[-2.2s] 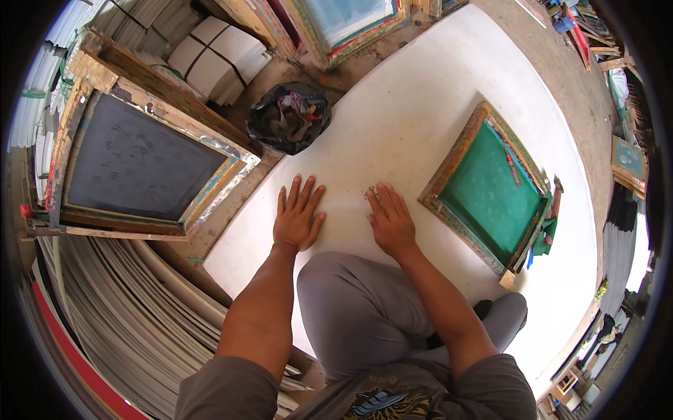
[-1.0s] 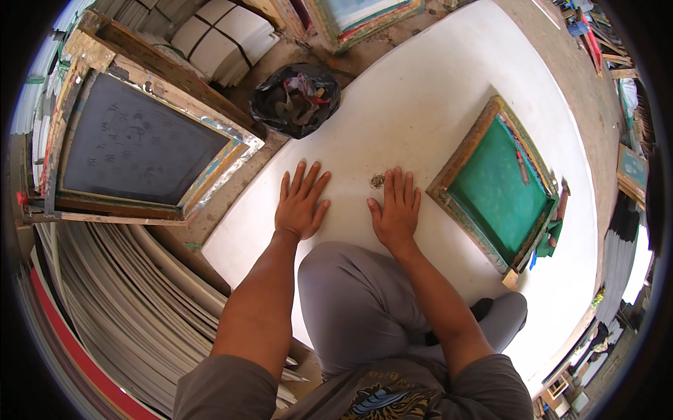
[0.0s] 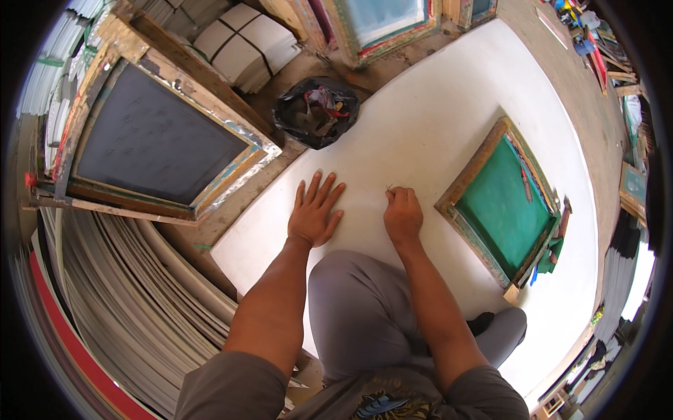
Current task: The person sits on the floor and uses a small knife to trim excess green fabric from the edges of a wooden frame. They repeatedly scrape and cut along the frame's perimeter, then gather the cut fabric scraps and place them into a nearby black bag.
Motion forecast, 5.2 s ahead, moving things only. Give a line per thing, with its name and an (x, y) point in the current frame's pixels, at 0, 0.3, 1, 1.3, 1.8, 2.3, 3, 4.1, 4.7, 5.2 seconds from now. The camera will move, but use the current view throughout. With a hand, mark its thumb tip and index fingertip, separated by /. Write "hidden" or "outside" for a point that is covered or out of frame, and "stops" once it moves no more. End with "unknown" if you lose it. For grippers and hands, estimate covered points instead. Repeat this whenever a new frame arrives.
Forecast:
bunch of small scraps: (390, 190) (393, 188) (319, 113) hidden hidden hidden hidden hidden hidden hidden
right hand: (387, 193)/(393, 194) (395, 177)/(397, 181) (321, 113)/(328, 114) (326, 119)/(323, 112) (394, 233)/(401, 210) (388, 225)/(393, 201) (389, 192)/(396, 181) (392, 158)/(396, 160) (330, 117)/(327, 108) (395, 205)/(413, 181)

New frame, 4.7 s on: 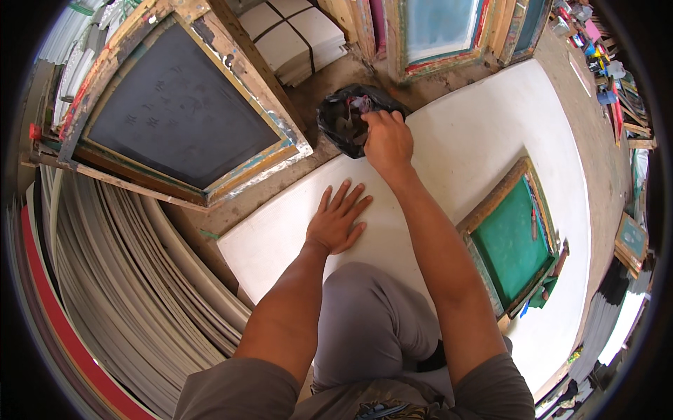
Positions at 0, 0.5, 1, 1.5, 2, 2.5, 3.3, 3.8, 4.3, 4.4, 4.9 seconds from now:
wooden frame with green mesh: (512, 238) (512, 238) (512, 238) (512, 238) (512, 238) (512, 238) (512, 238) (512, 238) (507, 235) (508, 235) (507, 214)
right hand: (368, 127)/(366, 117) (413, 224)/(434, 204) (401, 222)/(422, 201) (407, 217)/(420, 202) (412, 202)/(416, 199) (414, 192)/(420, 192) (377, 148)/(380, 136) (467, 277)/(484, 272) (464, 275)/(477, 268) (466, 277)/(479, 269) (484, 271)/(494, 259)

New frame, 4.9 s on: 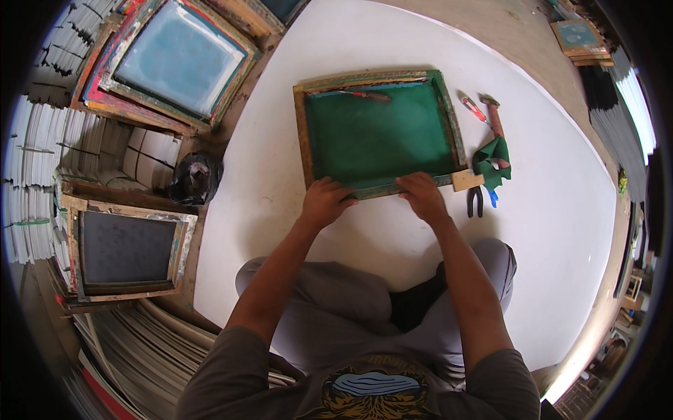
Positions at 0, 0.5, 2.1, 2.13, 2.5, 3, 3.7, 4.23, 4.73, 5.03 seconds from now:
wooden frame with green mesh: (377, 133) (379, 135) (379, 133) (378, 133) (380, 136) (378, 138) (381, 142) (388, 142) (389, 147) (388, 148)
blue utility knife: (493, 196) (493, 196) (493, 196) (493, 196) (493, 196) (493, 196) (497, 197) (439, 210) (371, 245) (369, 243)
left hand: (356, 204)/(351, 191) (323, 164)/(309, 153) (328, 164)/(313, 153) (328, 164)/(313, 153) (330, 166)/(314, 155) (314, 171)/(304, 158) (317, 169)/(306, 158) (348, 189)/(346, 171) stops
right hand: (401, 198)/(400, 181) (358, 207)/(357, 194) (329, 205)/(333, 201) (330, 205)/(334, 201) (370, 193)/(375, 188) (482, 167)/(484, 163) (491, 198)/(500, 195) (445, 207)/(443, 200) (370, 254)/(377, 240) (370, 253)/(375, 237)

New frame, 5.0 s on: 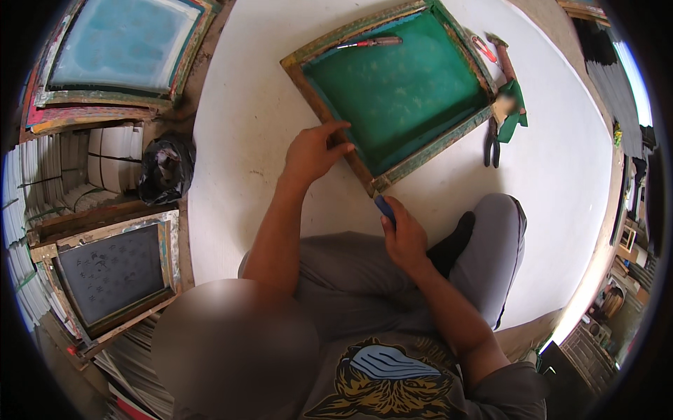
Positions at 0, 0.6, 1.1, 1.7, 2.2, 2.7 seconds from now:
blue utility knife: (385, 208) (384, 205) (389, 201) (441, 189) (437, 197) (437, 197)
right hand: (385, 218)/(389, 199) (383, 214)/(388, 195) (387, 212)/(394, 194) (434, 190)/(447, 179) (385, 191)/(384, 183) (384, 180)/(387, 177)

